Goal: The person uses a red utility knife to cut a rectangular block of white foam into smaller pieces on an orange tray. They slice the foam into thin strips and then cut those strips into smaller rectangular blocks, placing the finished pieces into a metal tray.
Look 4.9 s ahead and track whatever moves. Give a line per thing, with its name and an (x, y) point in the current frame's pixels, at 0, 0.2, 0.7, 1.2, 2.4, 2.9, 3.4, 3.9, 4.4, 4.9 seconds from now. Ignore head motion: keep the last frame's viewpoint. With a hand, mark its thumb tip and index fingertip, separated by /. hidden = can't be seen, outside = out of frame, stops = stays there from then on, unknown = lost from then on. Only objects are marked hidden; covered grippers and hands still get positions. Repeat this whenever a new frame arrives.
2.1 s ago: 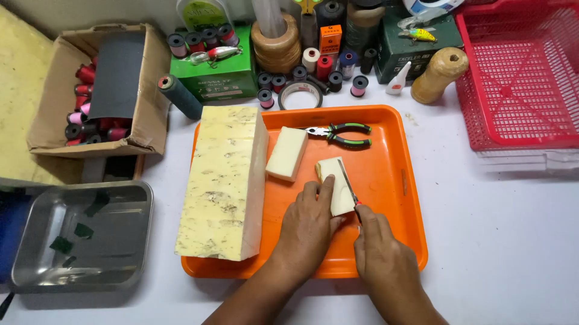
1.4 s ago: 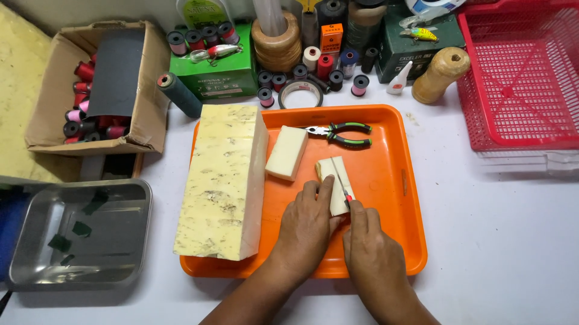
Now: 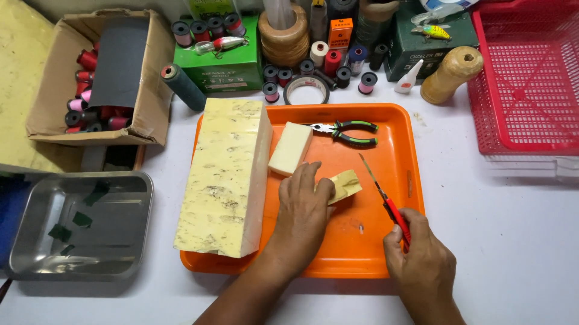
red utility knife: (390, 206) (390, 205) (392, 206) (401, 208) (417, 213) (406, 211) (392, 209) (374, 209) (391, 208) (388, 206)
small white foam block with a dark spot: (338, 188) (337, 189) (342, 194) (347, 182) (343, 190) (339, 196) (347, 193) (347, 178) (336, 195) (335, 193)
left hand: (325, 205)/(327, 197) (338, 212)/(325, 185) (339, 201)/(332, 177) (365, 211)/(321, 164) (340, 194)/(317, 166) (359, 231)/(336, 166) (359, 206)/(345, 178) (370, 183)/(337, 150) (345, 161)/(325, 178) (350, 225)/(321, 166)
right hand: (401, 231)/(404, 213) (402, 231)/(405, 212) (402, 233)/(405, 208) (406, 236)/(406, 209) (422, 244)/(426, 213) (414, 239)/(414, 212) (402, 232)/(405, 209) (383, 233)/(386, 210) (401, 237)/(403, 205) (397, 238)/(400, 207)

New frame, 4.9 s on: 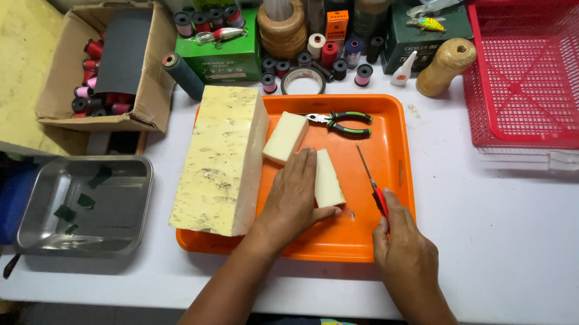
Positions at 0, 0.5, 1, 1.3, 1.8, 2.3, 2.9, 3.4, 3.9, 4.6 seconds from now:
red utility knife: (377, 192) (376, 189) (363, 186) (345, 183) (339, 181) stops
left hand: (340, 211)/(313, 152) (331, 193)/(309, 145) (323, 165)/(320, 141) stops
right hand: (385, 224)/(389, 193) (388, 219)/(389, 193) (371, 225)/(369, 192) (352, 217)/(349, 189) (347, 219)/(343, 187) (347, 216)/(344, 187) stops

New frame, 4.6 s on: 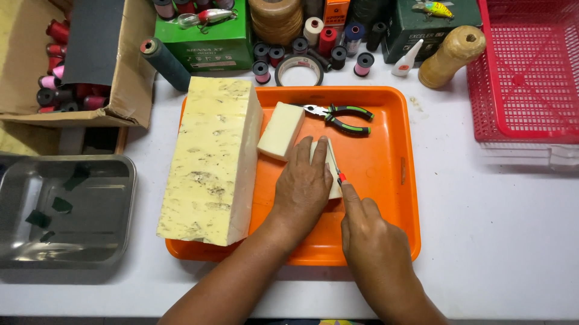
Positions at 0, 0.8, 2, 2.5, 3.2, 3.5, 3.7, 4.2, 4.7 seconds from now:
red utility knife: (342, 178) (340, 176) (342, 180) (343, 185) (347, 202) (345, 198) (344, 193) (349, 207) (348, 209)
right hand: (351, 215)/(347, 185) (348, 210)/(344, 183) (359, 222)/(348, 189) (351, 222)/(348, 191) (363, 244)/(354, 208) (358, 239)/(352, 206) (360, 236)/(348, 201) (369, 255)/(356, 213) (359, 252)/(353, 215)

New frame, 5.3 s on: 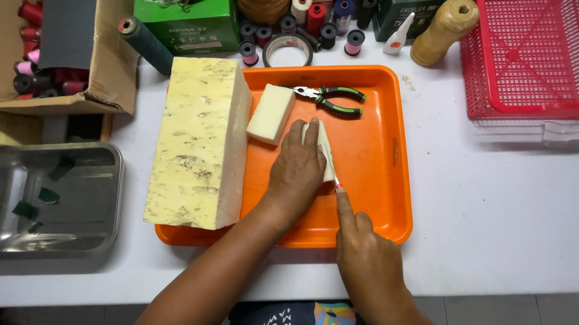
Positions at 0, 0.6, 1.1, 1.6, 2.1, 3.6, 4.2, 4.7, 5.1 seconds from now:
red utility knife: (338, 186) (341, 194) (340, 189) (341, 196) (343, 199) (363, 197) (355, 194) (350, 188) (346, 183)
small white foam block with a dark spot: (319, 152) (321, 151) (319, 151) (320, 152) (320, 151) (327, 150) (318, 139) (322, 156) (324, 153)
left hand: (318, 149)/(314, 120) (317, 148)/(314, 120) (315, 148)/(314, 120) (316, 149)/(315, 120) (315, 148)/(314, 120) (349, 171)/(326, 123) (337, 168)/(332, 145) (333, 173)/(318, 137) (333, 165)/(324, 138)
right hand: (349, 227)/(342, 192) (355, 240)/(345, 199) (361, 238)/(344, 194) (361, 248)/(346, 203) (360, 250)/(347, 204) (379, 241)/(371, 200) (376, 234)/(366, 198) (372, 230)/(358, 195) (358, 233)/(350, 190)

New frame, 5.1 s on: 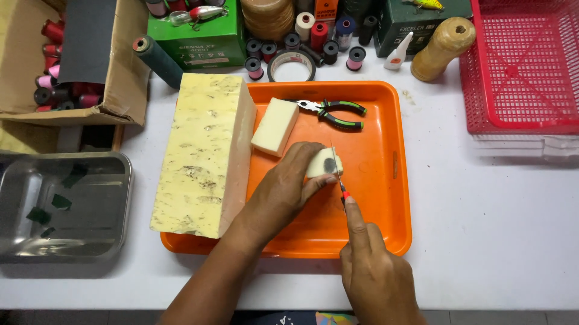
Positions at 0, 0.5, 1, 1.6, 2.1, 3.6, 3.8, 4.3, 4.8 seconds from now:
red utility knife: (346, 194) (348, 194) (346, 191) (346, 197) (343, 188) (355, 181) (347, 186) (348, 187) (349, 192)
small white foam block with a dark spot: (324, 165) (329, 161) (329, 164) (329, 162) (330, 161) (327, 155) (325, 150) (332, 152) (334, 153)
left hand: (333, 178)/(325, 151) (329, 154)/(320, 151) (328, 158)/(319, 155) (328, 155)/(318, 155) (327, 154)/(317, 154) (331, 134)/(316, 143) (325, 140)/(315, 138) (341, 156)/(321, 146) (342, 161)/(321, 150)
right hand: (357, 244)/(350, 202) (359, 240)/(353, 203) (352, 236)/(350, 197) (356, 244)/(350, 205) (348, 230)/(347, 195) (373, 218)/(369, 188) (357, 229)/(353, 195) (355, 231)/(352, 196) (358, 236)/(352, 200)

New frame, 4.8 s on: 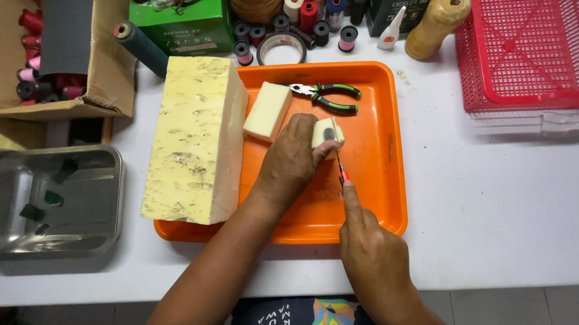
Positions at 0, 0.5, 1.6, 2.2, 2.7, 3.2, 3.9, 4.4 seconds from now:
small white foam block with a dark spot: (327, 136) (329, 137) (327, 139) (328, 137) (328, 138) (328, 137) (328, 138) (326, 116)
left hand: (336, 143)/(315, 133) (338, 144)/(317, 133) (335, 153)/(320, 137) (336, 150)/(317, 140) (334, 150)/(318, 138) (337, 148)/(317, 134) (338, 150)/(319, 138) (340, 126)/(313, 106)
right hand: (355, 220)/(348, 184) (353, 212)/(347, 180) (359, 219)/(346, 181) (360, 227)/(349, 191) (356, 217)/(343, 178) (361, 227)/(351, 191) (354, 221)/(347, 183) (350, 208)/(350, 172)

